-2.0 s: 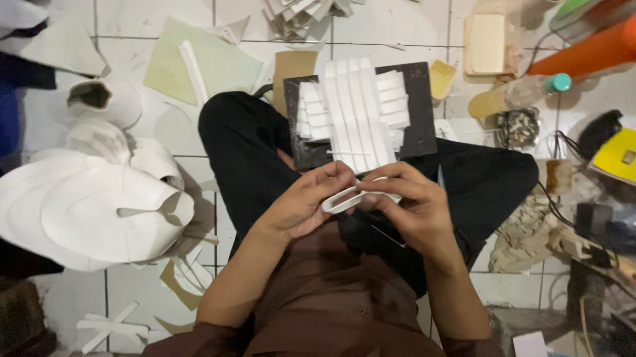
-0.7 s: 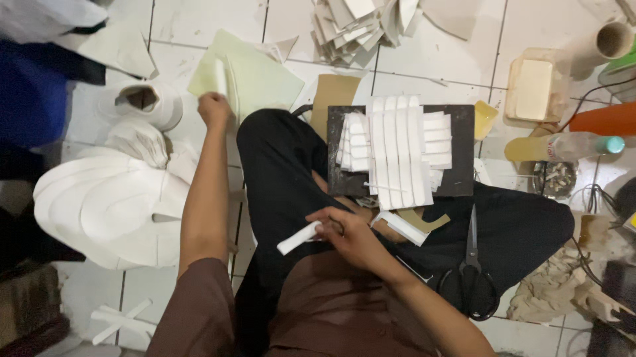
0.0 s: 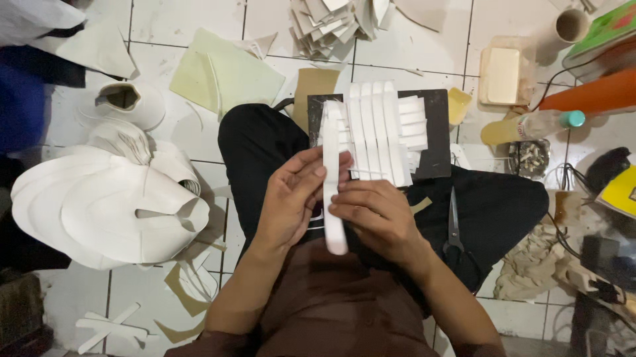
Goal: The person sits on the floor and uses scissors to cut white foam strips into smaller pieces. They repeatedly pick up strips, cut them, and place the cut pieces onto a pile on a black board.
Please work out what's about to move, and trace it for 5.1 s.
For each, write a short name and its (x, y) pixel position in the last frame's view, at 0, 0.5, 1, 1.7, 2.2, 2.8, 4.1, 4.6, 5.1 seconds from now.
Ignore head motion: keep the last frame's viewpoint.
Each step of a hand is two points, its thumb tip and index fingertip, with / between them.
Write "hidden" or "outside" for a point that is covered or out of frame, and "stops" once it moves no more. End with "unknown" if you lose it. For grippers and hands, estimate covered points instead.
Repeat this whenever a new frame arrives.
white foam strip: (282, 219) (282, 218) (282, 218) (282, 218) (282, 218) (282, 218) (344, 224) (326, 184) (200, 113)
white foam strip: (332, 180) (364, 198) (346, 189) (388, 203) (365, 225) (432, 225) (384, 208) (346, 185) (201, 113)
white foam strip: (215, 82) (215, 82) (215, 82) (211, 70) (333, 166) (385, 200) (351, 211) (333, 187) (201, 113)
white foam strip: (391, 214) (391, 214) (391, 214) (391, 214) hidden hidden hidden hidden (377, 206)
left hand: (329, 171)/(333, 149) (354, 197)/(363, 186) (353, 190)/(359, 182) (223, 80)/(206, 76) (330, 157)/(329, 140) (377, 230)/(375, 193) (341, 205)/(356, 194) (328, 180)/(339, 169) (206, 106)/(196, 105)
right hand: (339, 209)/(328, 211) (365, 210)/(373, 197) (347, 211)/(353, 204) (373, 215)/(380, 209) (350, 197)/(341, 189) (394, 206)/(405, 202) (349, 209)/(359, 193) (348, 194)/(357, 178) (376, 208)/(383, 192)

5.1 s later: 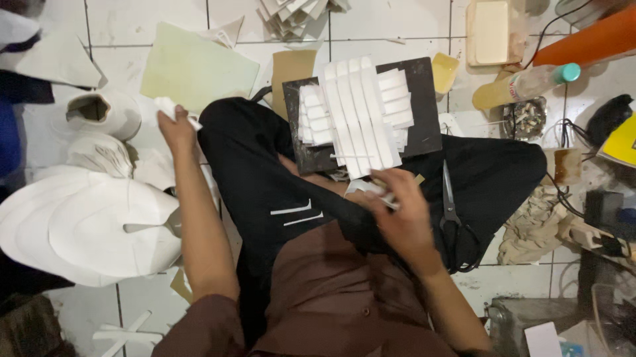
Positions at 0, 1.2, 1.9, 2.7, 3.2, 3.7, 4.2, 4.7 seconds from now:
black scissors: (450, 216) (486, 219) (427, 194) (398, 220) (387, 236) stops
white foam strip: (370, 188) (385, 201) (359, 196) (330, 124) (351, 131) (352, 134) (357, 138) (358, 144)
left hand: (180, 104)/(169, 104) (360, 199)/(354, 200) (367, 160)/(364, 161) (353, 188)/(337, 143) (374, 198)/(368, 158) (375, 202)/(368, 160) (378, 206)/(371, 161) (374, 201)/(362, 142)
right hand: (364, 194)/(370, 176) (460, 218)/(477, 219) (378, 224)/(403, 210) (392, 251)/(376, 229) (410, 287)/(365, 247) (416, 294)/(367, 256) (420, 297)/(368, 260) (414, 294)/(381, 271)

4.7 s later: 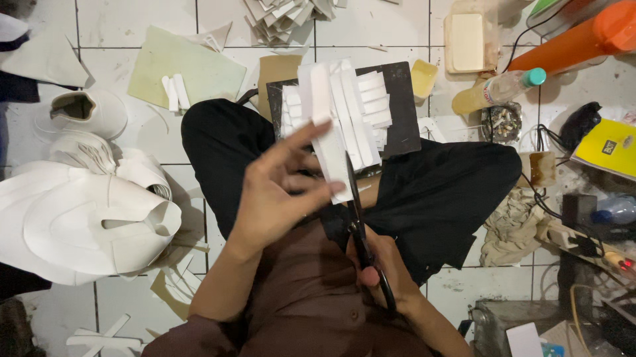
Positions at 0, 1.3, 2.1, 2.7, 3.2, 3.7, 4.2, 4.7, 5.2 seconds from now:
black scissors: (358, 228) (361, 238) (363, 228) (367, 221) (364, 222) (365, 222) (371, 226) (367, 222) (365, 209)
white foam strip: (326, 134) (334, 138) (339, 189) (347, 200) (345, 200) (346, 213) (354, 222) (323, 208) (333, 191)
left hand: (340, 186)/(328, 129) (345, 190)/(335, 134) (341, 185)/(326, 132) (350, 199)/(341, 149) (349, 200)/(336, 143) (348, 191)/(336, 141) (354, 196)/(343, 144) (334, 180)/(320, 125) (354, 182)/(355, 181)
right hand: (375, 274)/(352, 260) (367, 267)/(358, 267) (342, 243)/(329, 211) (347, 237)/(327, 212) (354, 253)/(331, 223) (358, 264)/(328, 216) (371, 267)/(341, 238) (373, 261)/(365, 254) (371, 266)/(344, 219)

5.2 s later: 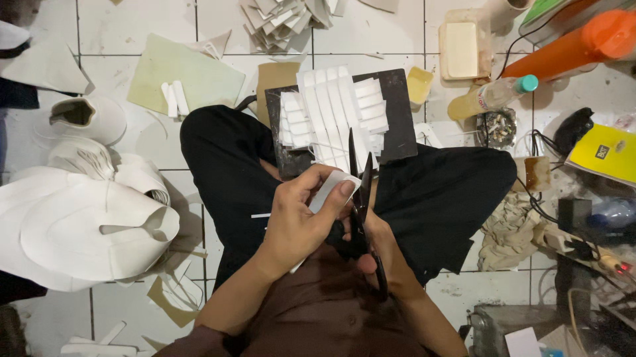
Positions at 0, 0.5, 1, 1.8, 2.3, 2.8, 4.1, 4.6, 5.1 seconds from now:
black scissors: (362, 213) (364, 214) (364, 224) (367, 225) (364, 217) (366, 220) (362, 228) stops
white foam strip: (330, 195) (334, 196) (327, 190) (328, 175) (310, 121) (322, 110) (338, 129) (336, 134) (314, 146)
left hand: (351, 186)/(351, 185) (354, 188)/(350, 196) (349, 198)/(348, 194) (351, 198)/(326, 145) (357, 166)/(337, 133) (356, 177)/(343, 125) (348, 174)/(338, 117) (348, 177)/(337, 118) (316, 152)/(305, 107)
right hand: (368, 270)/(341, 223) (354, 219)/(344, 227) (392, 276)/(339, 234) (392, 267)/(348, 237) (383, 262)/(343, 243) (391, 270)/(354, 250) (384, 279)/(353, 259) (376, 273)/(360, 271) (377, 273)/(349, 251)

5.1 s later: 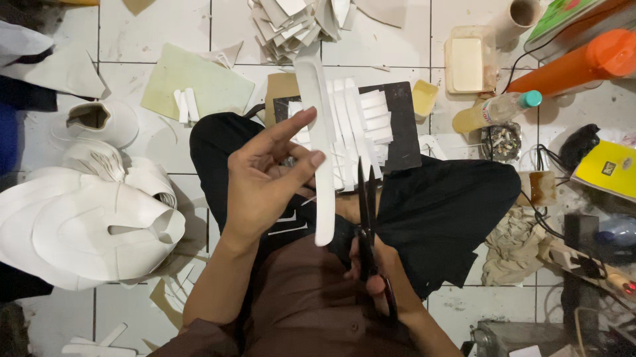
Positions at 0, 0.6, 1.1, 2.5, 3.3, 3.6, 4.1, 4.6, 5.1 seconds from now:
black scissors: (366, 236) (374, 223) (373, 224) (377, 215) (372, 217) (375, 214) (376, 222) (378, 229) (376, 240)
white foam strip: (320, 154) (364, 189) (358, 198) (368, 217) (343, 225) (368, 183) (372, 187) (353, 198) (331, 198)
left hand: (322, 160)/(312, 116) (362, 197)/(355, 148) (355, 194)/(348, 142) (371, 186)/(358, 198) (364, 185)/(345, 200) (370, 183)/(365, 198) (370, 188)/(365, 204) (368, 196)/(363, 210) (349, 205)/(350, 213)
right hand: (378, 280)/(352, 258) (360, 239)/(343, 223) (371, 263)/(352, 251) (373, 253)/(352, 231) (371, 252)/(359, 246) (375, 258)/(353, 236) (367, 249)/(366, 250) (405, 282)/(374, 262) (402, 281)/(359, 265)

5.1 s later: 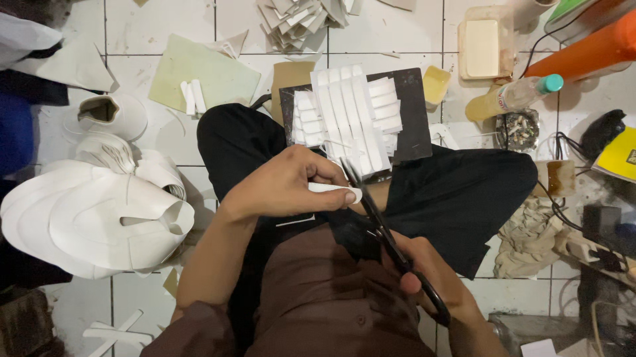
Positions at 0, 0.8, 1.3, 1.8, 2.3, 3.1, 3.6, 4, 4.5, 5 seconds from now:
black scissors: (383, 233) (413, 153) (419, 170) (400, 171) (376, 180) (442, 202) (403, 147) (365, 70) (361, 83) (483, 156)
white sheet of joined foam strips: (349, 119) (349, 119) (349, 119) (349, 119) (349, 119) (349, 119) (344, 120) (349, 138) (349, 142) (415, 205)
white foam strip: (333, 190) (329, 192) (324, 203) (339, 202) (314, 184) (183, 96) stops
left hand: (354, 197)/(355, 205) (311, 197)/(313, 188) (327, 179)/(337, 166) (341, 195)/(346, 181) (310, 168)/(317, 160) (196, 100)/(179, 102) (300, 107)/(302, 89) (335, 103)/(340, 84) (316, 83)/(328, 76) (351, 123)/(351, 104)
right hand: (409, 275)/(366, 257) (359, 186)/(388, 175) (356, 206)/(383, 192) (348, 202)/(382, 186) (328, 199)/(358, 191) (407, 210)/(424, 217) (372, 152)/(401, 142) (347, 108)/(374, 92) (343, 119)/(370, 95) (430, 174)/(455, 157)

